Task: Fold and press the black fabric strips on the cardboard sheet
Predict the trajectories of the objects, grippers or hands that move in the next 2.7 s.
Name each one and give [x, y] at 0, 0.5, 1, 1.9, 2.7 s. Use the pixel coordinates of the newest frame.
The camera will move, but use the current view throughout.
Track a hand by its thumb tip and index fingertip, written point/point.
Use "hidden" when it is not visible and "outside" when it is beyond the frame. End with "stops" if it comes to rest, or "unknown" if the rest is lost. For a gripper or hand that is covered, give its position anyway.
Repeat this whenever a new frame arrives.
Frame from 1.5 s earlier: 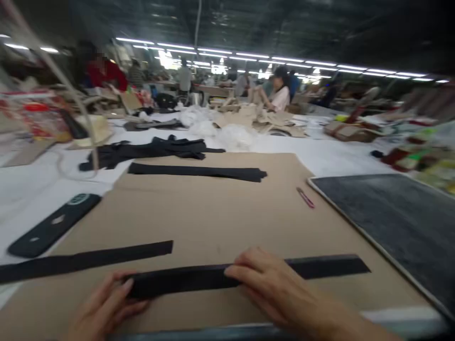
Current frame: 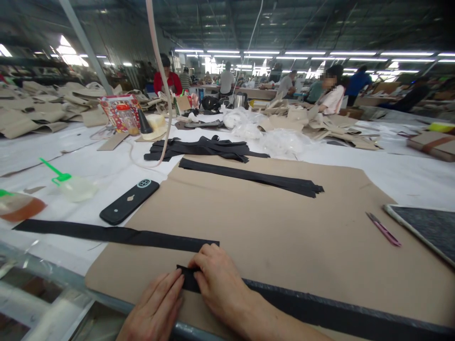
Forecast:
black fabric strip: [306, 307] [302, 306] [297, 302] [300, 304] [312, 304]
left hand: [172, 304]/[184, 282] [169, 302]/[184, 281] [169, 301]/[181, 278] [164, 298]/[179, 279] [173, 293]/[193, 273]
right hand: [199, 272]/[189, 273] [201, 281]/[188, 280] [194, 285]/[184, 274] [195, 281]/[179, 268] [216, 281]/[217, 282]

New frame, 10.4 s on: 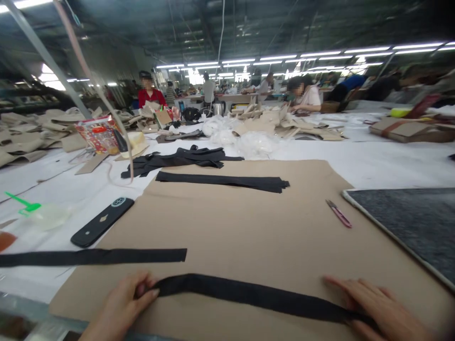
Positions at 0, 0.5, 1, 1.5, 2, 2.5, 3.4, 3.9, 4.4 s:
black fabric strip: [250, 294] [215, 193] [209, 176] [210, 180] stops
black fabric strip: [85, 257] [85, 257] [85, 257] [101, 247] [83, 258] [72, 258] [76, 263] [125, 282] [189, 275]
left hand: [154, 287]/[148, 289] [163, 188]/[159, 186] [162, 173]/[158, 169] [102, 248]/[108, 239] [90, 285]/[97, 264] [93, 286]/[101, 268] [102, 284]/[108, 266] [135, 307]/[139, 283] [171, 296]/[177, 272]

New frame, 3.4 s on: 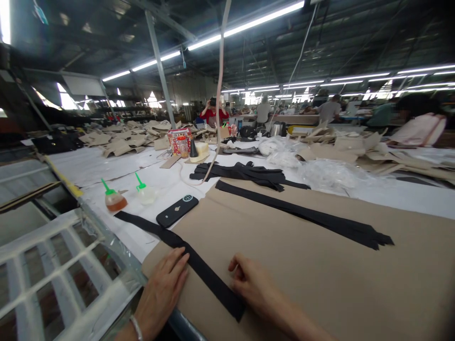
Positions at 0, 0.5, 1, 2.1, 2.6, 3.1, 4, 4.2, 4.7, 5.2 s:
black fabric strip: [176, 242] [208, 279] [279, 311] [301, 322] [306, 320] [300, 319] [287, 320] [282, 320] [278, 319] [278, 315]
left hand: [185, 269]/[189, 254] [214, 310]/[217, 286] [252, 322]/[258, 298] [258, 311]/[273, 298] [273, 313]/[284, 291] [288, 306]/[296, 304] [258, 333]/[274, 321] [254, 337]/[269, 324] [249, 336]/[268, 323] [248, 332]/[268, 321]
right hand: [243, 283]/[232, 274] [245, 311]/[240, 302] outside outside outside/[352, 334] [310, 326]/[303, 317] [298, 319]/[295, 310] [282, 319]/[284, 315] [277, 309]/[275, 313] [271, 302]/[272, 301]

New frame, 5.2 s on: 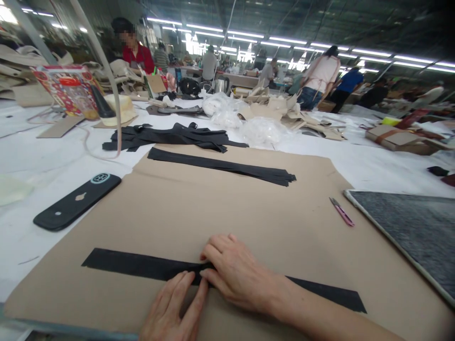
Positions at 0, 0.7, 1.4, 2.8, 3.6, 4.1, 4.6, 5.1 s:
black fabric strip: [212, 277] [211, 276] [212, 275] [205, 284] [205, 283] [209, 285] [210, 286] [216, 287]
left hand: [186, 303]/[205, 283] [183, 305]/[204, 284] [187, 308]/[203, 293] [156, 291]/[174, 267] [150, 292]/[189, 271] [148, 294]/[190, 275] [159, 293]/[191, 278] [177, 285]/[216, 277]
right hand: [205, 268]/[207, 265] [201, 254]/[201, 262] [194, 261]/[192, 265] [209, 282]/[208, 283] [209, 291]/[209, 289] [229, 292]/[227, 288] [239, 294]/[239, 293] [254, 298]/[250, 294]

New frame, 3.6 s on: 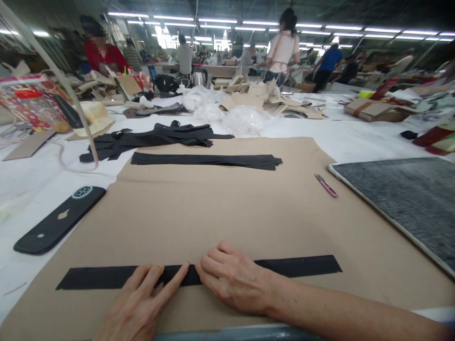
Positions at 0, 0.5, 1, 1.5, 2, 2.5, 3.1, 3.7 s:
black fabric strip: [202, 274] [206, 275] [207, 276] [212, 276] [215, 276] [217, 277] [222, 287] [227, 292]
left hand: [149, 294]/[184, 266] [148, 295]/[187, 270] [159, 292]/[189, 272] [175, 281]/[212, 267] [175, 281]/[214, 268] [177, 283]/[213, 268] [231, 288]/[255, 276] [244, 289]/[259, 280]
right hand: [205, 281]/[206, 279] [224, 278]/[223, 275] [234, 278]/[234, 277] [248, 279]/[245, 276] [271, 278]/[262, 273] [284, 277]/[263, 267] [283, 284]/[268, 275] [290, 285]/[275, 275]

